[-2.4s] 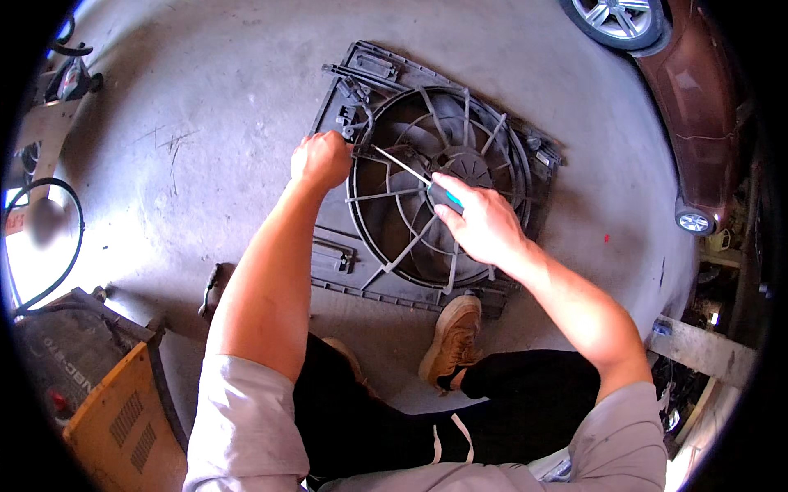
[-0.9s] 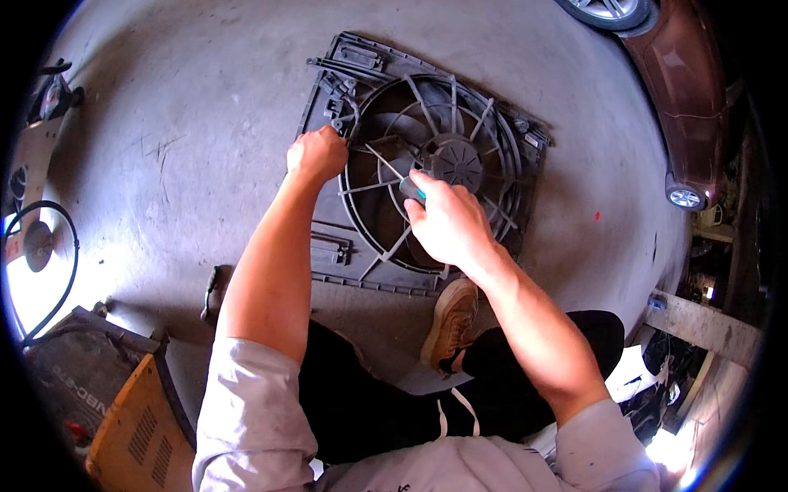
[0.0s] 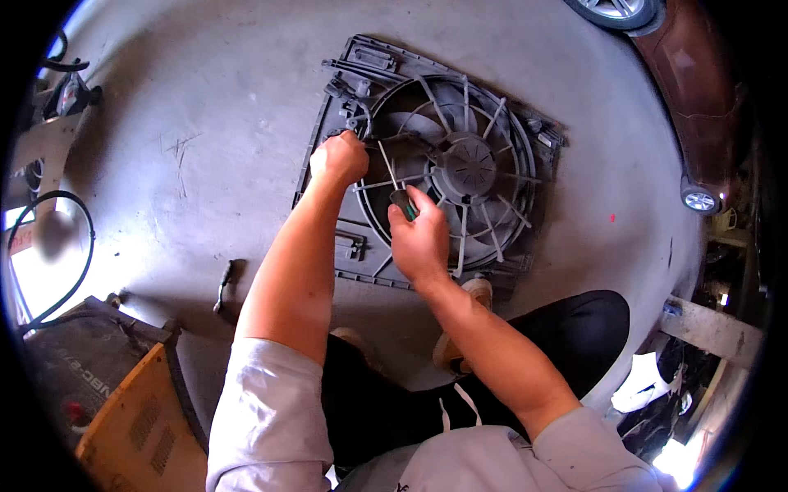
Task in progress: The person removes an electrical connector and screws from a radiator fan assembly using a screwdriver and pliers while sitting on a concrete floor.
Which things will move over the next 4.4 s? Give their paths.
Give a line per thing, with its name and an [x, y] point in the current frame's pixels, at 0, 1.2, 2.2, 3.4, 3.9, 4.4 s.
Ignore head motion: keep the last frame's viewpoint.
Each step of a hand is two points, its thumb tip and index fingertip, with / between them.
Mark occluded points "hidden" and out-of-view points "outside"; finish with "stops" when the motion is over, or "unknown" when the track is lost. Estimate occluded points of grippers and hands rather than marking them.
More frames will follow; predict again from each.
teal-handled screwdriver: [396, 187] [403, 166] [417, 189] [400, 87] [404, 83] [488, 145]
black electrical connector with cable: [346, 130] [350, 122] [343, 133] [332, 142] [333, 143] [383, 61]
left hand: [361, 147]/[350, 150] [359, 144]/[343, 146] [366, 154]/[347, 154] [361, 169]/[349, 165] [364, 173]/[349, 168] [399, 103]/[367, 111]
right hand: [393, 207]/[407, 191] [422, 192]/[426, 187] [423, 208]/[426, 189] [411, 73]/[413, 66] [411, 71]/[413, 57] [510, 156]/[513, 144]

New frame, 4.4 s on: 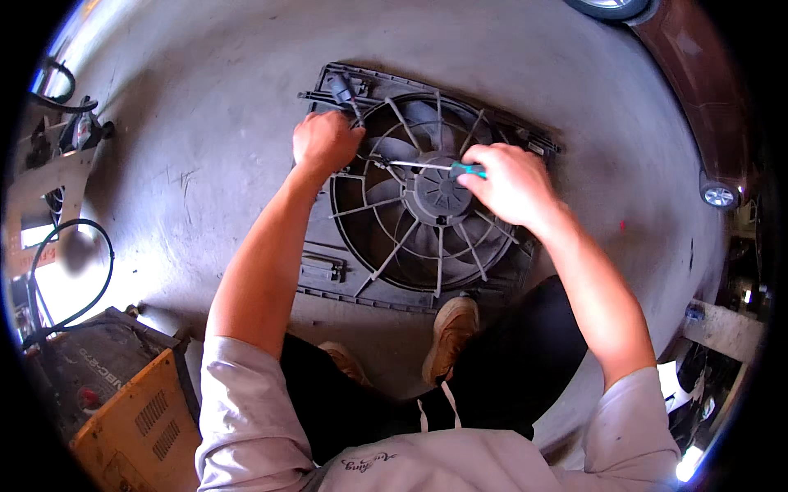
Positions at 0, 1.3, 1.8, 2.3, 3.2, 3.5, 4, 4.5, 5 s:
teal-handled screwdriver: [443, 167] [428, 179] [436, 138] [436, 129] [435, 155] [435, 154] [428, 132] [414, 123] [432, 160]
black electrical connector with cable: [343, 92] [306, 183] [295, 177] [303, 128] [337, 96] [316, 106] [313, 103] [301, 118] [345, 96]
left hand: [362, 132]/[335, 142] [370, 209]/[348, 216] [363, 204]/[348, 218] [359, 175]/[339, 198] [375, 161]/[347, 179] [352, 144]/[335, 170] [347, 154]/[322, 162] [353, 167]/[328, 171] [375, 161]/[354, 164]
right hand: [467, 177]/[473, 163] [447, 194]/[449, 180] [458, 137]/[456, 126] [455, 127]/[464, 115] [447, 163]/[458, 153] [447, 161]/[460, 148] [441, 133]/[459, 117] [428, 113]/[447, 97] [445, 170]/[470, 159]

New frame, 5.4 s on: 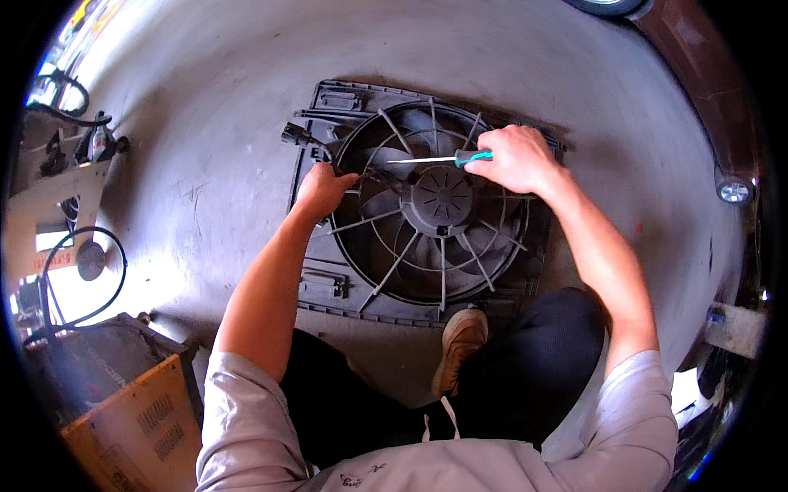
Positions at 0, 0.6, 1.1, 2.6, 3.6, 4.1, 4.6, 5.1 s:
teal-handled screwdriver: [447, 159] [422, 203] [387, 191] [378, 184] [370, 153] [443, 192] [414, 164] [452, 187]
black electrical connector with cable: [299, 135] [321, 130] [332, 152] [317, 176] [308, 178] [317, 170] [336, 110] [350, 136]
left hand: [351, 178]/[337, 186] [369, 178]/[352, 180] [367, 176]/[363, 181] [373, 187]/[365, 205] [367, 192]/[357, 205] [356, 183]/[343, 178] [367, 181]/[348, 172] [377, 199]/[364, 206]
right hand: [472, 169]/[491, 161] [454, 227]/[447, 213] [399, 216]/[399, 216] [418, 187]/[414, 177] [418, 161]/[414, 150] [482, 208]/[473, 191] [458, 196]/[465, 196] [469, 216]/[466, 208]

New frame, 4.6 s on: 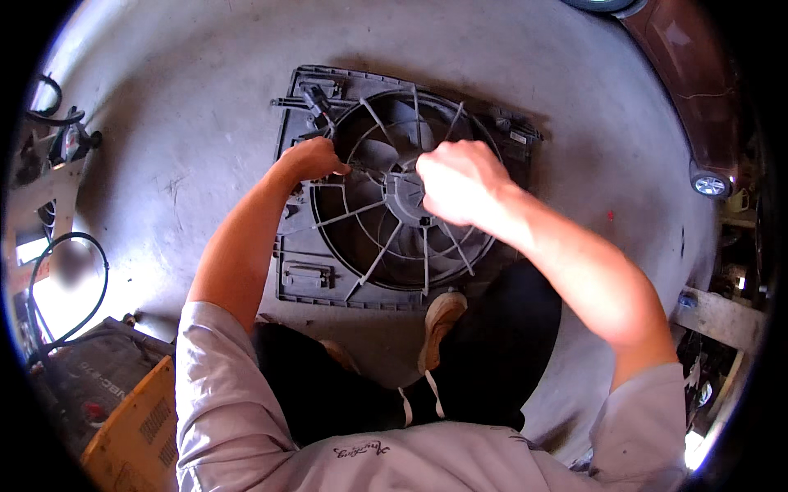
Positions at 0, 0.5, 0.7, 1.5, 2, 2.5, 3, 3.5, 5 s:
teal-handled screwdriver: [408, 167] [430, 188] [428, 187] [481, 204] [538, 261] [507, 310] [488, 296] stops
black electrical connector with cable: [316, 101] [340, 127] [326, 244] [326, 158] [299, 143] [280, 178] [277, 195] [322, 260] [374, 218]
left hand: [348, 172]/[328, 162] [360, 191]/[346, 197] [380, 243]/[360, 261] [355, 195]/[346, 194] [347, 187]/[325, 181] [335, 197]/[308, 198] [294, 181]/[327, 209] [352, 219]/[349, 239] [354, 202]/[354, 176]
right hand: [442, 191]/[448, 190] [451, 209]/[448, 200] [449, 208]/[447, 200] [504, 217]/[506, 192] [543, 286]/[552, 278] [501, 334]/[511, 327] [448, 242]/[464, 221] [434, 218]/[445, 215] [443, 216]/[450, 215]

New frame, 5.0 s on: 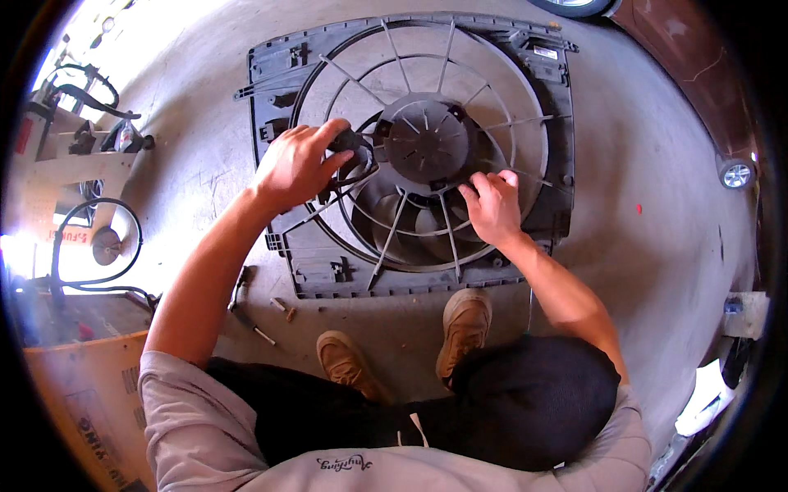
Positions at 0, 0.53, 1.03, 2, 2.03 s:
black plastic fan shroud: [416, 153] [414, 138] [423, 121] [387, 138] [388, 138]
black electrical connector with cable: [348, 148] [349, 135] [347, 116] stops
left hand: [346, 155]/[345, 128] [353, 162]/[347, 140] [347, 184]/[313, 160] [312, 153]/[303, 151] [304, 157]/[295, 158]
right hand: [463, 188]/[473, 189] [467, 158]/[479, 160] [479, 127]/[494, 128] [469, 143]/[482, 145] [468, 143]/[481, 145]

